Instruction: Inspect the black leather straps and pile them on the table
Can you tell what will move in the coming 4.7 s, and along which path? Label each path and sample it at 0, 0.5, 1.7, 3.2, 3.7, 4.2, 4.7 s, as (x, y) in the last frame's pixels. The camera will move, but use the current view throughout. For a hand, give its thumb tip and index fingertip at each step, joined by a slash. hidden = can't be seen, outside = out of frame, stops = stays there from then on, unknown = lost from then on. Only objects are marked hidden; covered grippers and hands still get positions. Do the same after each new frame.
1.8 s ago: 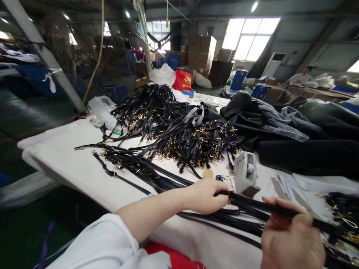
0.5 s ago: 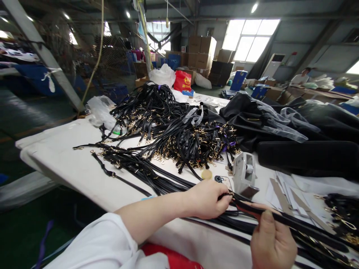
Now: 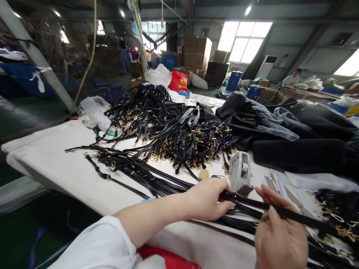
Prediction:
black leather strap with gold hardware: (250, 203) (246, 211) (235, 214) (233, 199) (232, 207) (232, 196) (225, 201)
left hand: (235, 208)/(232, 201) (237, 215)/(231, 203) (235, 227)/(232, 213) (230, 195)/(226, 193) (233, 203)/(235, 204) (212, 164)/(218, 176) (206, 203)/(204, 200)
right hand: (268, 207)/(270, 199) (279, 205)/(267, 212) (242, 214)/(235, 226) (239, 206)/(237, 208) (224, 206)/(225, 204) (236, 207)/(239, 204) (239, 208)/(235, 203)

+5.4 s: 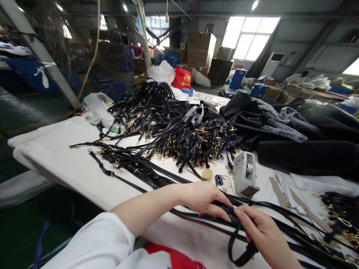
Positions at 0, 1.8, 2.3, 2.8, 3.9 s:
black leather strap with gold hardware: (231, 213) (234, 212) (200, 195) (206, 198) (205, 189)
left hand: (233, 228)/(236, 215) (240, 227)/(232, 213) (206, 198)/(195, 193) (191, 193)/(192, 194) (174, 158)/(173, 158)
right hand: (235, 210)/(236, 225) (237, 210)/(242, 233) unknown

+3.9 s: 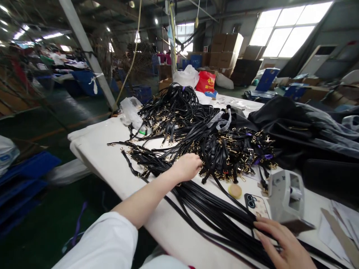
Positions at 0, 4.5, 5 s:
black leather strap with gold hardware: hidden (201, 152) (258, 219)
left hand: (200, 168)/(199, 168) (207, 143)/(208, 150) (245, 182)/(238, 196)

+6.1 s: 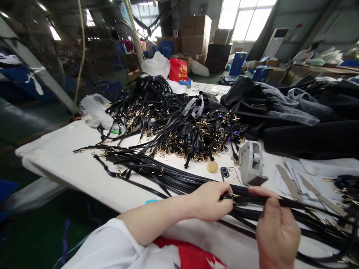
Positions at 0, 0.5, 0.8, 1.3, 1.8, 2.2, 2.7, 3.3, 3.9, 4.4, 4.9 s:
black leather strap with gold hardware: (247, 200) (245, 196) (247, 196) (247, 197) (243, 199) (251, 195) (253, 211) (238, 202) (232, 196) (233, 197) (230, 193)
left hand: (232, 203)/(231, 203) (230, 194)/(229, 196) (229, 192)/(228, 194) (232, 194)/(230, 195) (232, 194)/(229, 193) (239, 200)/(235, 192) (247, 216)/(242, 202) (247, 218)/(246, 203) (242, 203)/(245, 190) (228, 177)/(237, 188) (230, 201)/(231, 192)
right hand: (267, 200)/(251, 190) (252, 194)/(242, 190) (265, 197)/(253, 192) (260, 197)/(251, 191) (250, 199)/(242, 193) (279, 198)/(267, 186) (335, 234)/(278, 213) (245, 202)/(248, 218) (243, 199)/(242, 206) (231, 204)/(235, 201) (239, 204)/(242, 198)

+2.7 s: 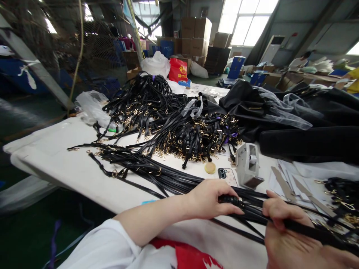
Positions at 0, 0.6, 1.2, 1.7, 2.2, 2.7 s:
black leather strap with gold hardware: (250, 211) (235, 202) (230, 196) (231, 198) (228, 194) (223, 199)
left hand: (244, 216)/(239, 203) (244, 218)/(242, 204) (240, 203)/(242, 191) (227, 178)/(234, 189) (228, 201)/(229, 192) (218, 206)/(220, 199)
right hand: (327, 232)/(274, 213) (242, 202)/(245, 218) (240, 200)/(239, 206) (229, 204)/(232, 202) (236, 204)/(239, 199) (226, 208)/(222, 206)

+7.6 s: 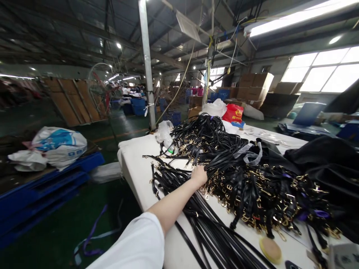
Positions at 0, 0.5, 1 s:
black leather strap with gold hardware: (206, 169) (204, 172) (261, 232)
left hand: (210, 175)/(206, 171) (208, 176)/(206, 174) (283, 249)/(270, 246)

